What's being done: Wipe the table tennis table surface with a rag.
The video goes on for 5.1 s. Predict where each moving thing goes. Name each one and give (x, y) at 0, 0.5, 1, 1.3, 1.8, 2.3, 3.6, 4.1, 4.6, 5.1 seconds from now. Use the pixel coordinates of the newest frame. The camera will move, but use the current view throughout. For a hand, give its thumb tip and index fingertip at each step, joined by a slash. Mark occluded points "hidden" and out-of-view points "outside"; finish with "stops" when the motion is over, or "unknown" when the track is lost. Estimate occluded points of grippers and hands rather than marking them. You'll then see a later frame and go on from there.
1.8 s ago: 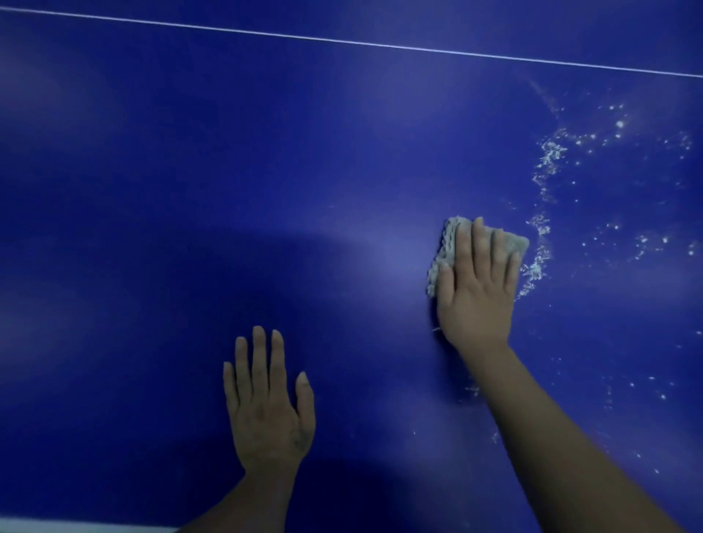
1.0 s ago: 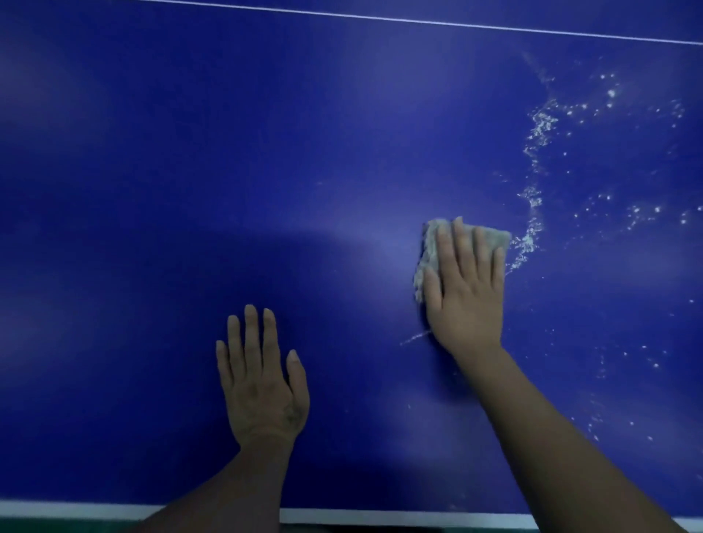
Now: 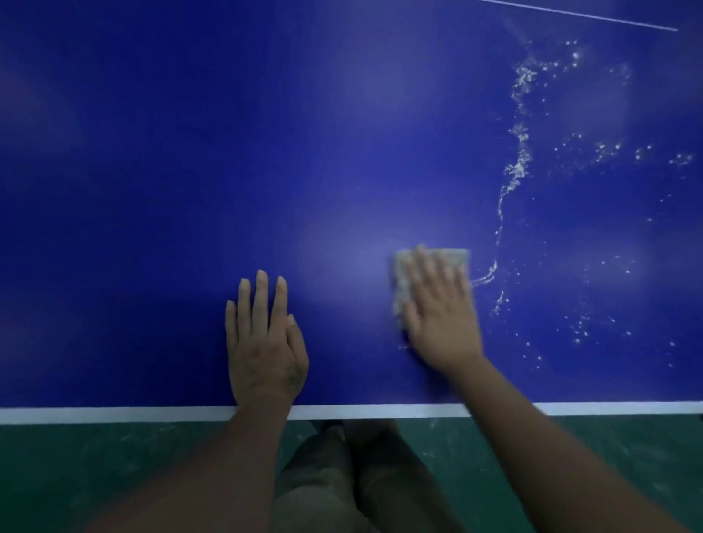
light blue-gray rag: (433, 289) (436, 330) (495, 370) (469, 379) (492, 351) (485, 305) (513, 300) (497, 296) (488, 266) (530, 211)
left hand: (283, 316)/(270, 278) (286, 316)/(271, 279) (288, 322)/(275, 286) (384, 311)/(368, 276) (407, 308)/(376, 277) (405, 308)/(377, 276) (404, 307)/(375, 276) (400, 307)/(371, 276) (419, 224)/(398, 199) (432, 188)/(410, 156)
right hand: (409, 295)/(411, 256) (414, 340)/(416, 299) (469, 377)/(476, 334) (440, 389)/(446, 347) (467, 365)/(465, 323) (460, 324)/(457, 282) (496, 317)/(486, 278) (475, 312)/(469, 271) (465, 279)/(466, 239) (507, 218)/(512, 182)

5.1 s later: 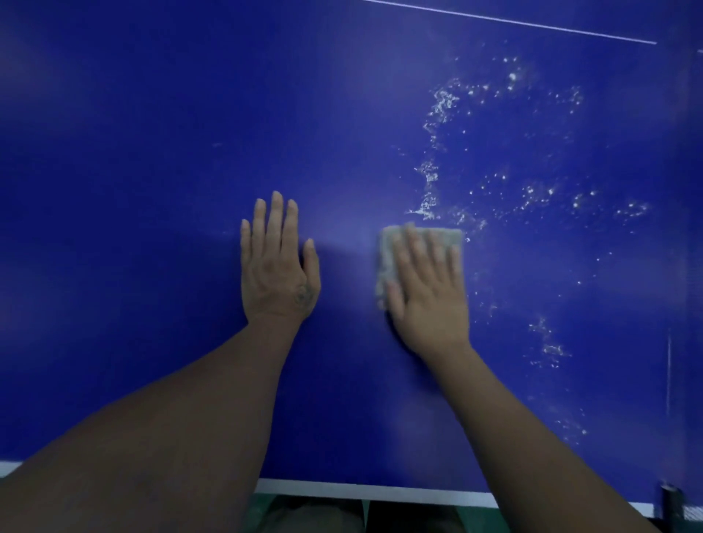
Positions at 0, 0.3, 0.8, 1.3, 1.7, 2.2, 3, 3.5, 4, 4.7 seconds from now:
light blue-gray rag: (421, 269) (378, 250) (442, 232) (448, 158) (498, 204) (338, 210) (383, 135) (456, 153) (431, 53) (516, 114)
left hand: (303, 238)/(281, 200) (297, 238)/(280, 202) (295, 237)/(282, 204) (309, 178)/(283, 156) (316, 176)/(289, 150) (251, 232)/(217, 207) (341, 195)/(315, 161) (371, 188)/(338, 153) stops
right hand: (395, 276)/(403, 234) (349, 259)/(357, 215) (417, 237)/(425, 194) (423, 161)/(435, 120) (473, 206)/(497, 169) (314, 226)/(307, 186) (353, 146)/(356, 102) (432, 161)/(442, 120) (406, 54)/(412, 17) (490, 102)/(523, 72)

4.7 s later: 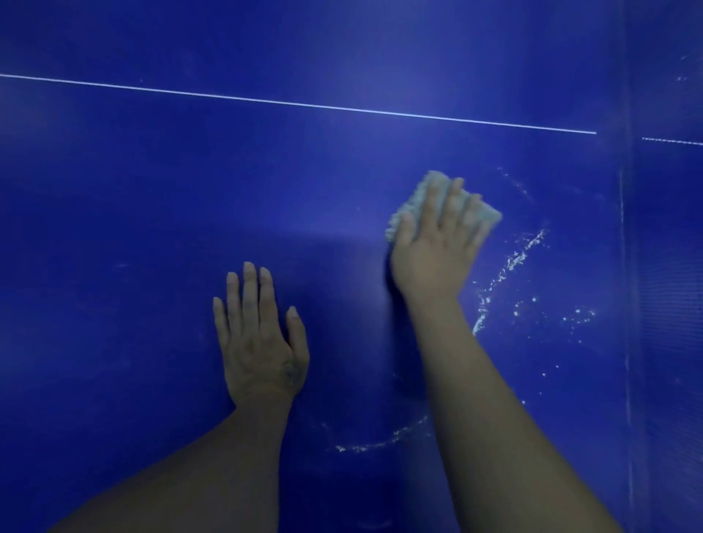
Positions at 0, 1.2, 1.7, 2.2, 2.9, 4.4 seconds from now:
light blue-gray rag: (443, 223) (309, 400) (360, 448) (358, 519) outside (424, 404)
left hand: (285, 309)/(252, 272) (204, 450)/(186, 407) (204, 451)/(185, 407) (214, 454)/(186, 410) (316, 509)/(272, 468) (318, 502)/(276, 463)
right hand: (414, 212)/(447, 179) (280, 413)/(286, 364) (335, 457)/(341, 408) (332, 524)/(343, 474) outside (398, 418)/(406, 369)

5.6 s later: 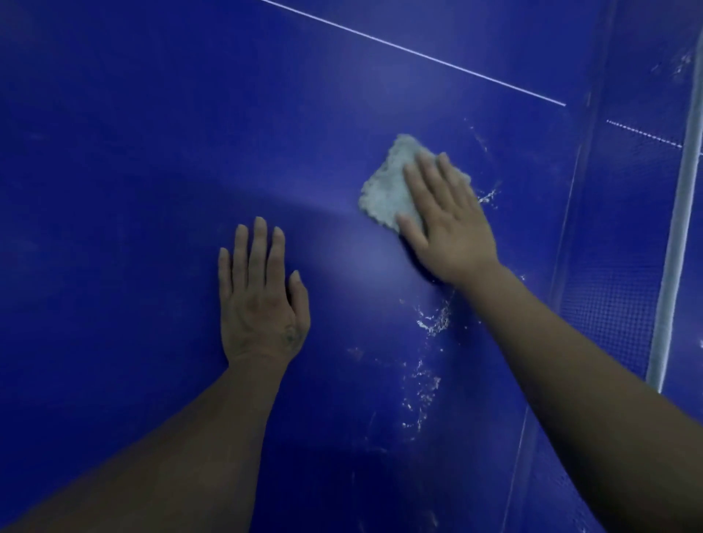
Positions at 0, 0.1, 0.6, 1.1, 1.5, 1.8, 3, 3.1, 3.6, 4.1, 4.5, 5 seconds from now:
light blue-gray rag: (414, 188) (435, 193) (439, 117) (495, 162) (486, 144) (402, 243) (537, 171) (528, 205) (455, 257) (444, 296) (465, 167) (397, 285)
left hand: (288, 271)/(264, 229) (288, 271)/(264, 229) (288, 272)/(265, 229) (289, 270)/(265, 229) (304, 263)/(267, 221) (304, 262)/(267, 221) (306, 263)/(267, 224) (306, 262)/(268, 223) (309, 263)/(270, 223) (306, 311)/(281, 260) (294, 349)/(277, 294) (281, 345)/(276, 295)
right hand: (405, 210)/(415, 161) (427, 214)/(438, 167) (423, 130)/(425, 83) (472, 163)/(496, 125) (459, 141)/(483, 105) (384, 261)/(384, 214) (512, 167)/(544, 137) (506, 203)/(540, 174) (429, 257)/(462, 220) (416, 303)/(437, 258) (439, 163)/(469, 128) (367, 295)/(384, 248)

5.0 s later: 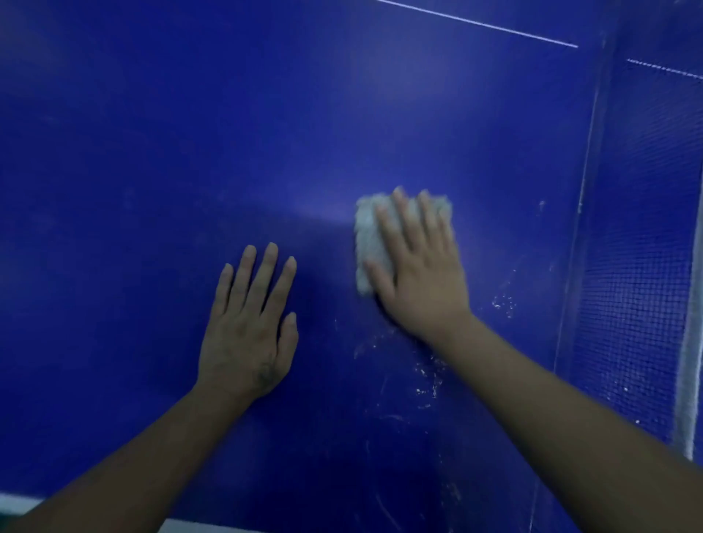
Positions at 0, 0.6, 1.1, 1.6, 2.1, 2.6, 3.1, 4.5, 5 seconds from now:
light blue-gray rag: (403, 243) (514, 251) (528, 263) (486, 395) (447, 307) (403, 408) (380, 334) (507, 478) (506, 445)
left hand: (287, 310)/(280, 259) (287, 309)/(280, 257) (288, 309)/(281, 256) (289, 313)/(280, 259) (284, 315)/(280, 263) (249, 414)/(230, 363) stops
right hand: (372, 255)/(387, 205) (486, 251)/(518, 210) (504, 260)/(540, 223) (458, 389)/(495, 353) (417, 305)/(452, 266) (373, 407)/(398, 359) (346, 337)/(375, 289) (483, 469)/(533, 441) (486, 430)/(537, 411)

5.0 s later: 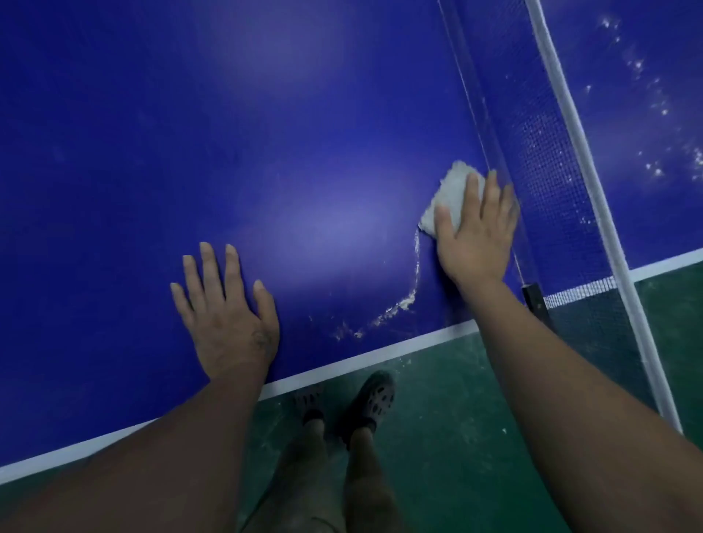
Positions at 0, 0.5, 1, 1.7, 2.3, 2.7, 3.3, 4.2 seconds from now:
light blue-gray rag: (468, 211) (462, 273) (445, 243) (362, 292) (305, 179) (436, 317) (452, 259) (451, 258)
right hand: (445, 203)/(479, 173) (443, 269)/(468, 233) (424, 238)/(453, 205) (341, 293)/(359, 254) (277, 174)/(292, 132) (415, 305)/(441, 272) (423, 258)/(436, 217) (420, 257)/(454, 222)

